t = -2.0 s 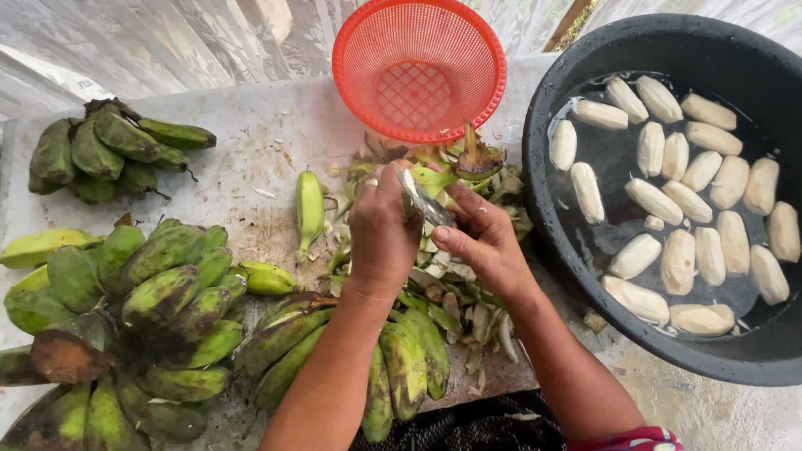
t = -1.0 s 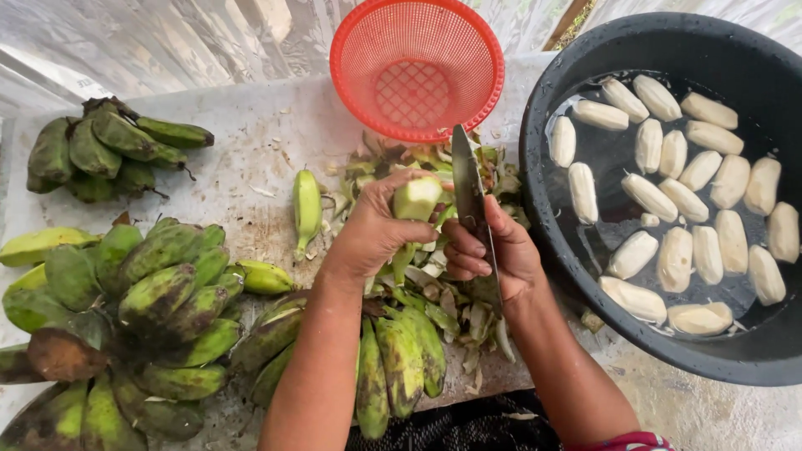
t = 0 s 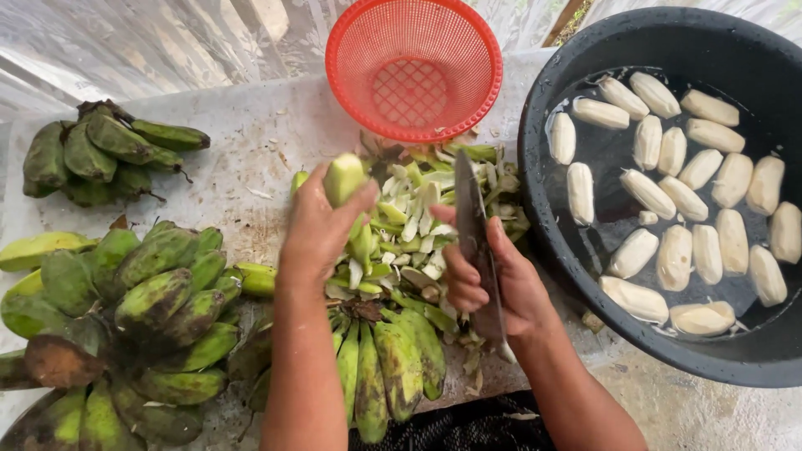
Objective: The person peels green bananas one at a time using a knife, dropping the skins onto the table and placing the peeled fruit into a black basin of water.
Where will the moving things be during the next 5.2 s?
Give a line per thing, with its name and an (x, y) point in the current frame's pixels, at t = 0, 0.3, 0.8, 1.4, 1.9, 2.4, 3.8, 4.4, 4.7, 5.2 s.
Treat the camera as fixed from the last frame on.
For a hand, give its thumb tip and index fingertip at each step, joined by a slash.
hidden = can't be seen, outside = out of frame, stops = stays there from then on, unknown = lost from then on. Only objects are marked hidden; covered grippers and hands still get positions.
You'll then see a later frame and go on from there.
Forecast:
green banana: (346, 182) (393, 178) (417, 176) (411, 178) (360, 176) (396, 174) (400, 183) (404, 182) (398, 182) (395, 183)
kitchen knife: (474, 229) (418, 234) (438, 215) (467, 208) (496, 210) (458, 218) (428, 207) (404, 206) (410, 208) (429, 205)
large green banana peel: (361, 241) (309, 244) stops
left hand: (373, 178)/(362, 169) (362, 165)/(393, 157) (391, 176)/(422, 160) (388, 179)/(411, 147) (344, 152)/(372, 147) (374, 159)/(390, 137) (364, 164)/(386, 147) (372, 170)/(394, 147) (374, 172)/(389, 149) (369, 170)/(382, 145)
right hand: (499, 221)/(434, 213) (426, 268)/(446, 195) (434, 238)/(455, 174) (491, 203)/(449, 205) (511, 210)/(478, 181) (464, 233)/(473, 175) (435, 218)/(426, 199) (421, 234)/(418, 178) (412, 227)/(412, 180) (441, 208)/(420, 185)

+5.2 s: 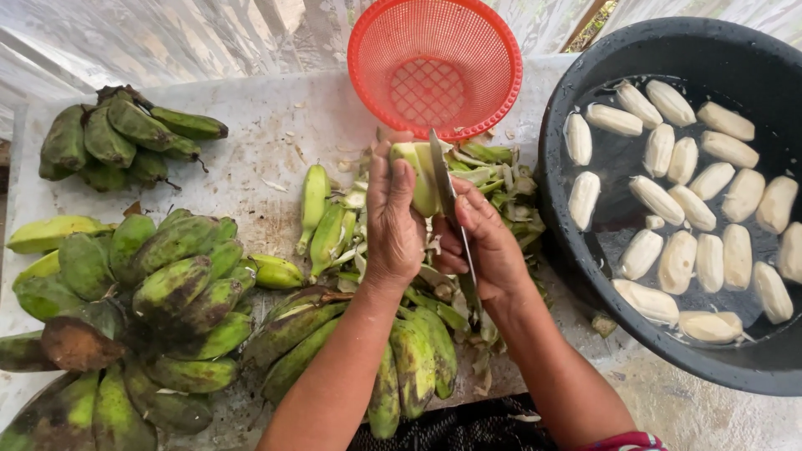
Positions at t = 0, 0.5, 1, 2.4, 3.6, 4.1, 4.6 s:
green banana: (417, 177) (402, 170) (410, 177) (417, 181) (442, 211) (412, 185) (410, 185)
kitchen knife: (449, 200) (477, 189) (425, 227) (429, 231) (490, 198) (436, 234) (417, 234)
left hand: (393, 163)/(406, 138) (361, 156)/(395, 131) (377, 159)/(406, 140) (387, 160)/(417, 153) (436, 173)/(462, 180) (388, 154)/(418, 149) (384, 156)/(413, 160)
right hand: (462, 203)/(441, 179) (489, 196)/(468, 172) (435, 255)/(442, 193) (436, 259)/(454, 188) (510, 205)/(477, 183) (448, 262)/(457, 195) (430, 262)/(430, 203)

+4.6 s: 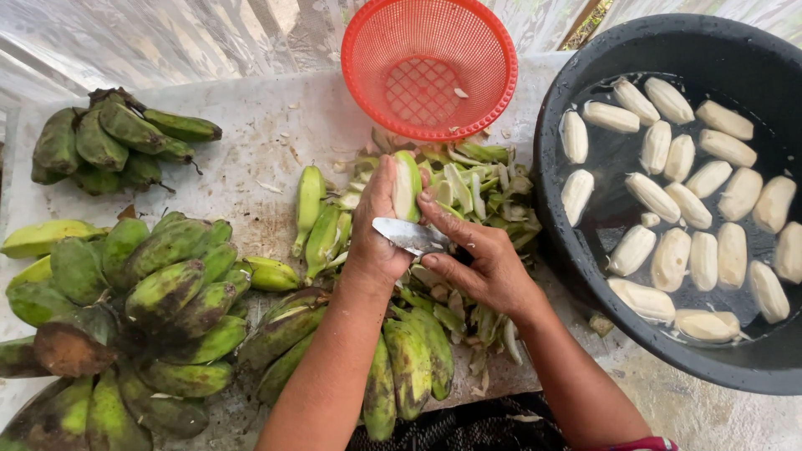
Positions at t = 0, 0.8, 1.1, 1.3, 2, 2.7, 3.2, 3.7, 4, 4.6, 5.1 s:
green banana: (405, 187) (425, 205) (428, 206) (430, 209) (427, 208) (428, 184) (433, 210) (422, 196) (417, 191) (411, 192) (408, 191)
kitchen knife: (412, 237) (454, 232) (471, 217) (475, 218) (480, 222) (427, 217) (432, 195) (494, 189) (421, 242) (414, 238) (442, 226)
left hand: (379, 159)/(408, 161) (408, 170)/(438, 167) (418, 173)/(443, 168) (421, 175)/(448, 169) (421, 175)/(449, 180) (398, 161)/(428, 157) (422, 176)/(435, 175) (402, 159)/(440, 159) (384, 156)/(429, 156) (381, 159)/(416, 160) (376, 162)/(405, 150)
right hand: (425, 265)/(425, 205) (463, 240)/(443, 206) (497, 224)/(462, 224) (500, 221)/(464, 225) (505, 214)/(453, 228) (441, 247)/(463, 160) (448, 225)/(447, 174) (513, 193)/(478, 163) (438, 264)/(453, 188) (428, 264)/(429, 209) (460, 236)/(439, 207)

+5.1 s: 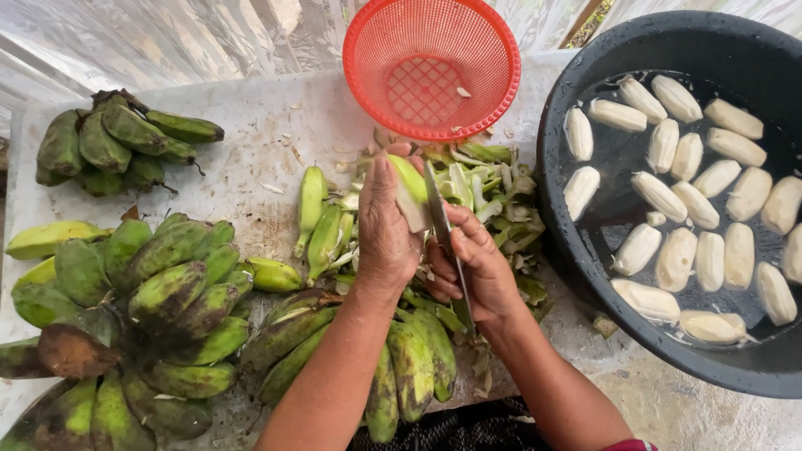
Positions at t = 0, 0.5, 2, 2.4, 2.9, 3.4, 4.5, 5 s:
green banana: (409, 190) (416, 181) (429, 181) (433, 181) (433, 185) (440, 181) (429, 184) (410, 178)
kitchen knife: (442, 225) (433, 224) (438, 200) (458, 193) (468, 185) (452, 199) (467, 195) (423, 225)
left hand: (376, 161)/(405, 149) (391, 168)/(414, 134) (420, 191)/(419, 146) (433, 185)/(432, 149) (415, 170)/(436, 144) (448, 197)/(414, 122) (416, 174)/(424, 144) (377, 160)/(405, 141)
right hand: (461, 236)/(439, 207) (449, 250)/(444, 187) (451, 223)/(443, 166) (477, 201)/(462, 181) (494, 195)/(474, 182) (467, 231)/(459, 158) (494, 200)/(468, 176) (431, 253)/(438, 186)

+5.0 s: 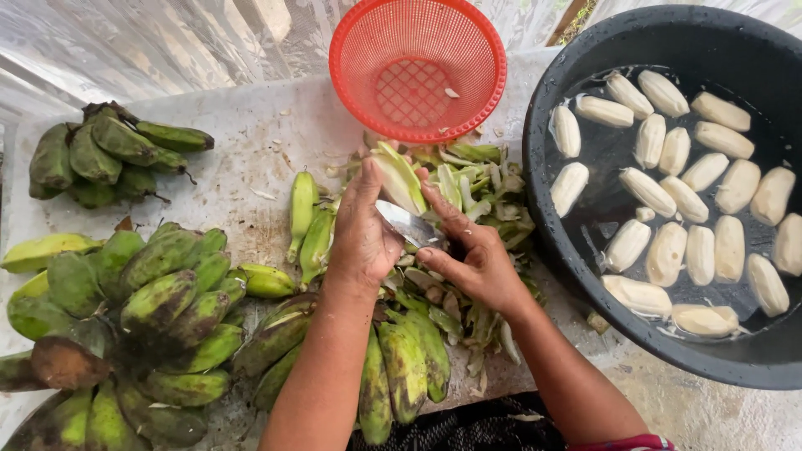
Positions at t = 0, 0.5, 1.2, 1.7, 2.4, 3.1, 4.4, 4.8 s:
green banana: (399, 180) (403, 183) (390, 176) (406, 183) (412, 203) (421, 205) (407, 196) (409, 192)
kitchen knife: (412, 227) (419, 215) (428, 225) (453, 203) (482, 208) (421, 225) stops
left hand: (364, 163)/(393, 144) (364, 163)/(390, 137) (355, 166)/(383, 141) (365, 159)/(404, 146) (385, 163)/(420, 160) (398, 179)/(420, 183) (396, 171)/(407, 159) (384, 166)/(405, 154)
right hand: (421, 255)/(427, 187) (430, 241)/(429, 181) (426, 214)/(415, 192) (479, 204)/(447, 194) (500, 205)/(485, 213) (433, 256)/(450, 186) (436, 237)/(441, 224) (445, 247)/(435, 241)

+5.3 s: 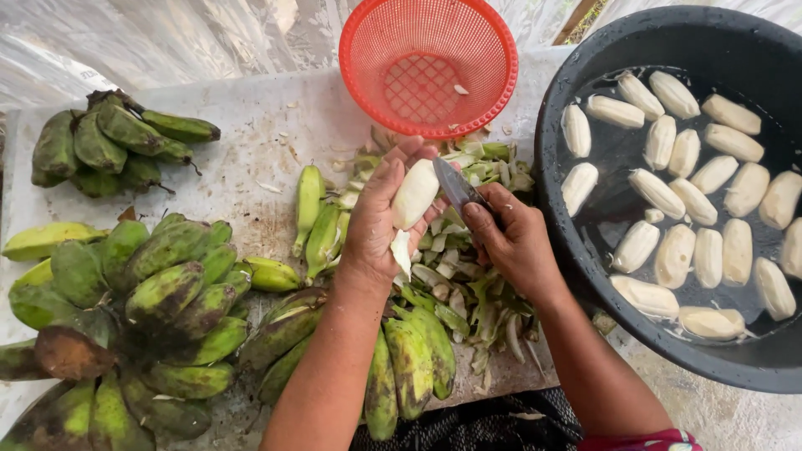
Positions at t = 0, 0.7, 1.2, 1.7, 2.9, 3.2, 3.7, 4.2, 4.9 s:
kitchen knife: (459, 189) (453, 191) (458, 189) (414, 236) (423, 234) (410, 236) (420, 248) (456, 191) (451, 207)
left hand: (392, 159)/(417, 141) (400, 159)/(415, 144) (401, 162)/(417, 159) (406, 164)/(419, 164) (403, 165)/(417, 166) (404, 165)/(417, 166) (413, 168)/(418, 163) (410, 168)/(425, 160) (394, 161)/(415, 159)
right hand: (467, 211)/(463, 213) (464, 212)/(462, 214) (463, 213)/(458, 211) (436, 245)/(429, 234) (441, 246)/(440, 243) (433, 251)/(434, 238) (439, 257)/(437, 246) (469, 211)/(470, 205) (461, 242)/(453, 228)

